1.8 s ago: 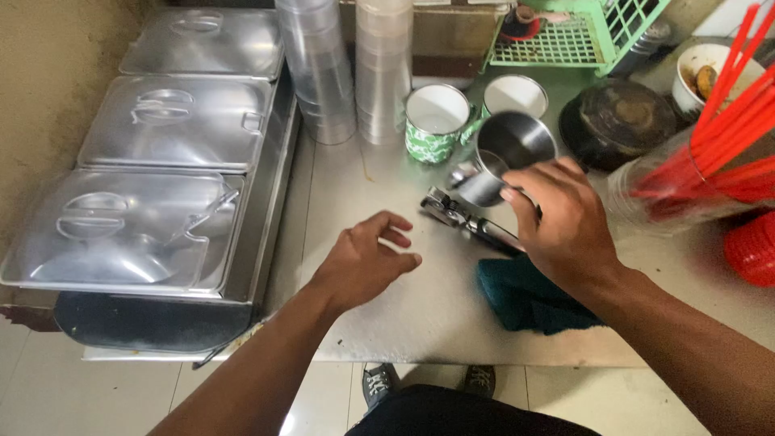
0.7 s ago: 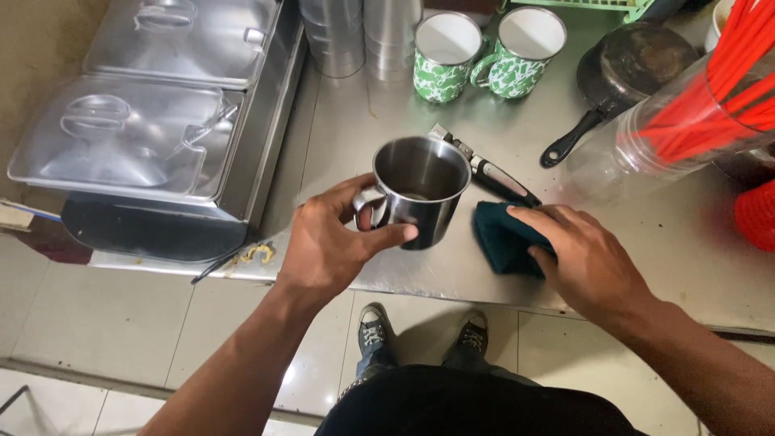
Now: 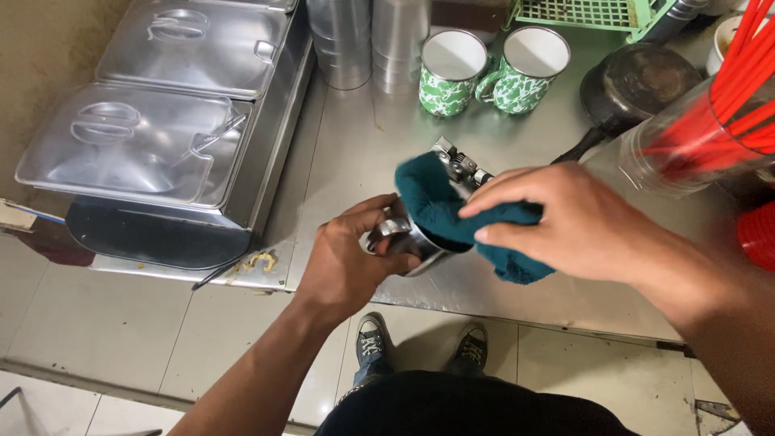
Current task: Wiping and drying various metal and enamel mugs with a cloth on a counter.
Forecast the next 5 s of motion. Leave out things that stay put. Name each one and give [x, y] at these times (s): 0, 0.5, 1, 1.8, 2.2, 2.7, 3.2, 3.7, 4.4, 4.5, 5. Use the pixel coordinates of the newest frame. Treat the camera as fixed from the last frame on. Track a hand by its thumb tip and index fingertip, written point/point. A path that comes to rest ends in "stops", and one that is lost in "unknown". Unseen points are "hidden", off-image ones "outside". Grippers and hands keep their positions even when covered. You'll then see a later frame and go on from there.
stainless steel mug: [419, 240] [444, 235] [450, 235] [449, 248] [462, 245] [462, 224] [447, 215] [445, 214] [443, 208] [450, 213] [459, 209]
teal cloth: [466, 218] [500, 231] [486, 239] [497, 277] [495, 299] [493, 281] [485, 274] [466, 291] [467, 272] [469, 274] [497, 277]
left hand: [414, 265]/[405, 232] [436, 275]/[439, 237] [438, 272]/[405, 256] [447, 287]/[443, 232] [444, 275]/[424, 270] [509, 285]/[441, 194] [466, 197]/[421, 208] [470, 184]/[415, 211] [449, 175]/[434, 190] [442, 185]/[432, 190] [471, 174]/[458, 213]
right hand: [480, 236]/[466, 204] [492, 266]/[479, 228] [494, 258]/[469, 244] [470, 263]/[467, 243] [474, 254]/[465, 254] [487, 222]/[468, 217] [482, 214]/[459, 213] [459, 239]/[460, 245] [478, 217]/[460, 220] [475, 221]/[459, 225] [469, 230]/[458, 219]

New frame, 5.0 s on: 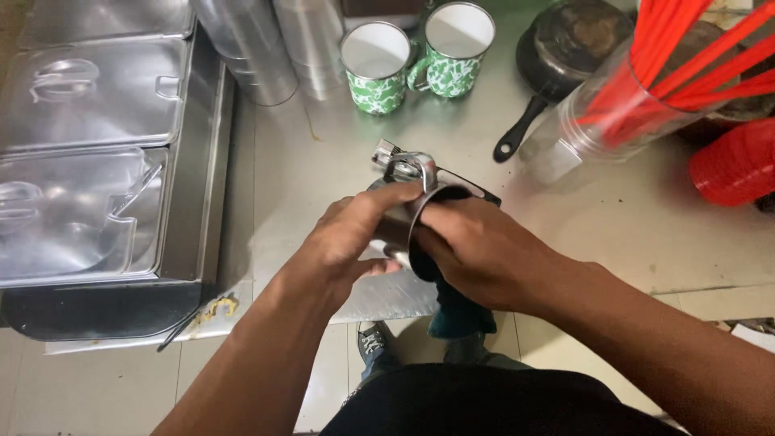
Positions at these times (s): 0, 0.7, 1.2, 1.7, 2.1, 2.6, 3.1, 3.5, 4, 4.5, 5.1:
stainless steel mug: [409, 222] [401, 213] [407, 210] [399, 190] [389, 194] [407, 196] [397, 212] [402, 235] [374, 198] [356, 258] [370, 238]
teal cloth: [455, 297] [443, 287] [474, 300] [462, 274] [433, 283] [464, 264] [444, 290] [466, 312] [408, 275] [391, 313] [401, 289]
left hand: [411, 183]/[414, 220] [415, 169]/[399, 190] [392, 136]/[400, 196] [364, 125]/[383, 171] [401, 150]/[378, 170] [314, 116]/[369, 180] [405, 217]/[403, 197] [402, 172]/[359, 222] [350, 187]/[356, 174] [353, 198]/[379, 247] [363, 168]/[346, 193]
right hand: [421, 245]/[409, 234] [414, 226]/[421, 227] [427, 213]/[416, 212] [425, 175]/[418, 196] [415, 199]/[398, 208] [433, 191]/[410, 168] [431, 211]/[412, 207] [429, 226]/[420, 236] [414, 184]/[394, 197] [363, 268]/[363, 269] [388, 246]/[371, 241]

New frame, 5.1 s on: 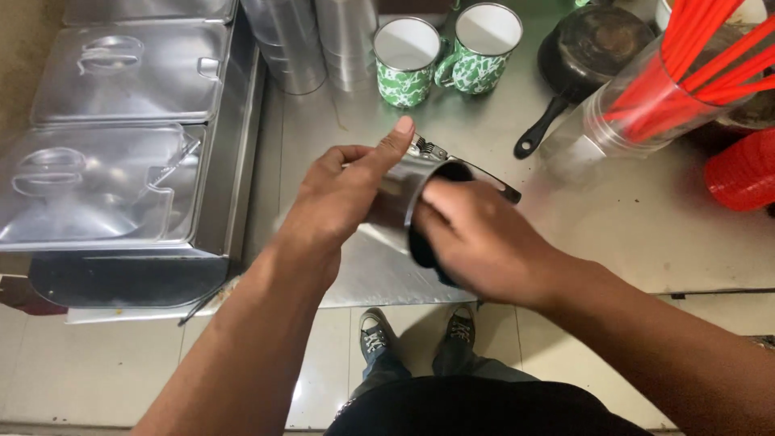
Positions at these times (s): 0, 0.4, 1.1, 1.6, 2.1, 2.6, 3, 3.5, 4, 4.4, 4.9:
stainless steel mug: [402, 206] [395, 175] [410, 173] [417, 175] [429, 161] [418, 169] [415, 208] [418, 182] [414, 203] [422, 205] [402, 236]
teal cloth: [430, 254] [407, 264] [439, 255] [458, 252] [479, 238] [442, 246] [474, 267] [460, 256] [470, 270] [470, 278] [467, 285]
left hand: [404, 135]/[377, 165] [413, 144]/[371, 135] [420, 143]/[390, 151] [418, 138]/[406, 159] [368, 204]/[387, 157] [412, 155]/[389, 158] [415, 137]/[398, 177] [391, 150]/[388, 122] [405, 155]/[417, 170] [359, 155]/[392, 162] [409, 242]/[380, 189]
right hand: [421, 212]/[403, 209] [443, 167]/[416, 172] [444, 165]/[418, 169] [431, 169]/[415, 182] [471, 149]/[437, 143] [459, 155]/[433, 164] [447, 206]/[427, 212] [463, 164]/[431, 165] [459, 188]/[431, 178] [469, 186]/[443, 183] [454, 194]/[426, 216]

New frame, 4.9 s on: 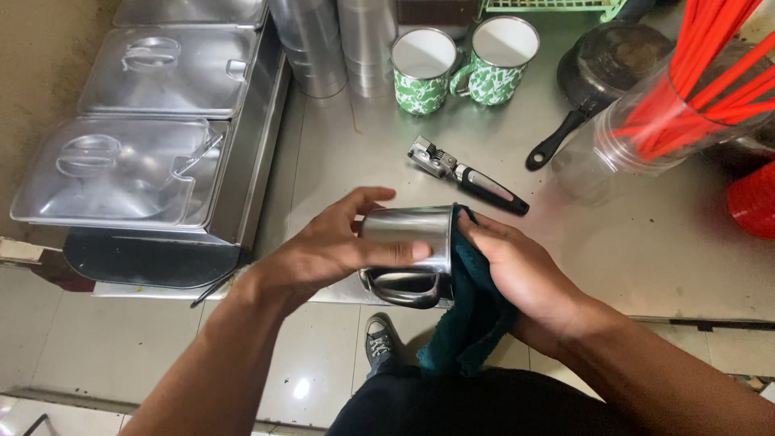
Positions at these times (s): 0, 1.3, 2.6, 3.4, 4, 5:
stainless steel mug: [408, 252] [402, 172] [442, 177] [456, 158] [445, 167] [451, 154]
teal cloth: [470, 303] [466, 213] [487, 234] [495, 232] [492, 239] [505, 211]
left hand: [413, 258]/[390, 205] [414, 167]/[378, 169] [432, 137]/[386, 156] [412, 120]/[394, 133] [482, 170]/[410, 149] [444, 134]/[439, 131]
right hand: [459, 213]/[432, 233] [485, 173]/[468, 145] [468, 180]/[471, 150] [484, 150]/[466, 143] [521, 128]/[470, 158] [549, 97]/[474, 121]

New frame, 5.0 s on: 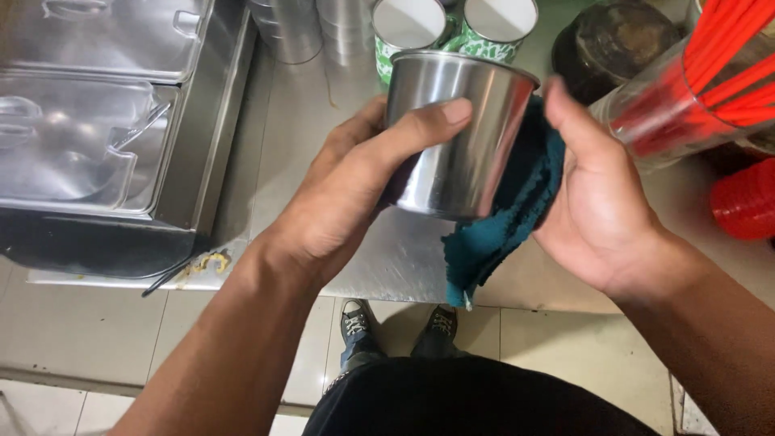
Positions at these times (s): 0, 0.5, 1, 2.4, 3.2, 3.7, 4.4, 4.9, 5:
stainless steel mug: [455, 136] [378, 154] [385, 165] [445, 166] [402, 186] [390, 191] [402, 208] [391, 210] [385, 214]
teal cloth: [509, 203] [501, 217] [485, 195] [497, 254] [480, 245] [470, 238] [487, 237] [474, 254] [479, 259]
left hand: [455, 114]/[440, 105] [412, 161]/[339, 121] [396, 182]/[356, 127] [485, 234]/[381, 131] [401, 223]/[361, 155] [387, 220]/[374, 161] [405, 241]/[364, 185] [411, 247]/[362, 181] [404, 247]/[363, 189]
right hand: [575, 74]/[481, 96] [509, 141]/[486, 140] [533, 89]/[457, 115] [488, 159]/[477, 181] [479, 153]/[460, 174] [469, 167]/[452, 172] [483, 183]/[467, 182] [474, 194]/[457, 197] [474, 196]/[458, 196]

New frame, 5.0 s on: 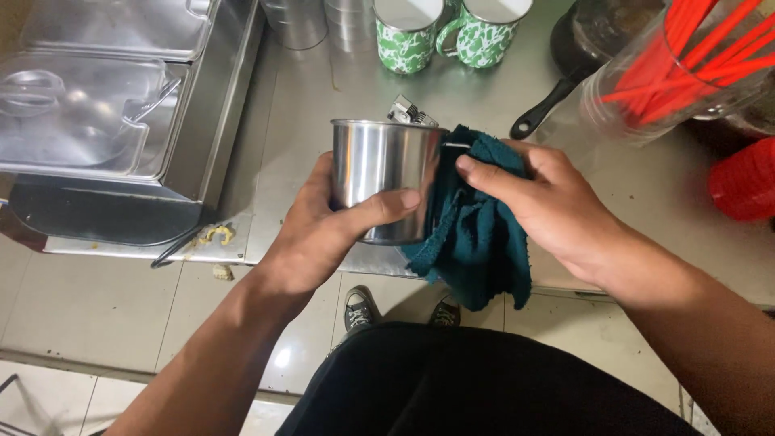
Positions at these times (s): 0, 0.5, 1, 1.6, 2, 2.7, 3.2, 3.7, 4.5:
stainless steel mug: [386, 180] [396, 198] [410, 181] [429, 187] [418, 180] [382, 183] [374, 167] [391, 175] [362, 132]
teal cloth: [477, 224] [479, 205] [494, 201] [491, 195] [476, 183] [439, 220] [426, 197] [440, 224] [455, 161]
left hand: [403, 201]/[365, 160] [418, 220]/[378, 180] [436, 201]/[395, 168] [455, 239]/[401, 161] [448, 226]/[390, 174] [380, 223]/[388, 136] [373, 141]/[332, 158] [403, 219]/[347, 139] [347, 132]/[340, 123]
right hand: [471, 160]/[457, 165] [470, 170]/[468, 172] [492, 138]/[483, 159] [451, 169]/[456, 150] [442, 149]/[453, 129] [427, 138]/[421, 159] [434, 146]/[420, 139] [460, 149]/[436, 159] [528, 93]/[492, 97]

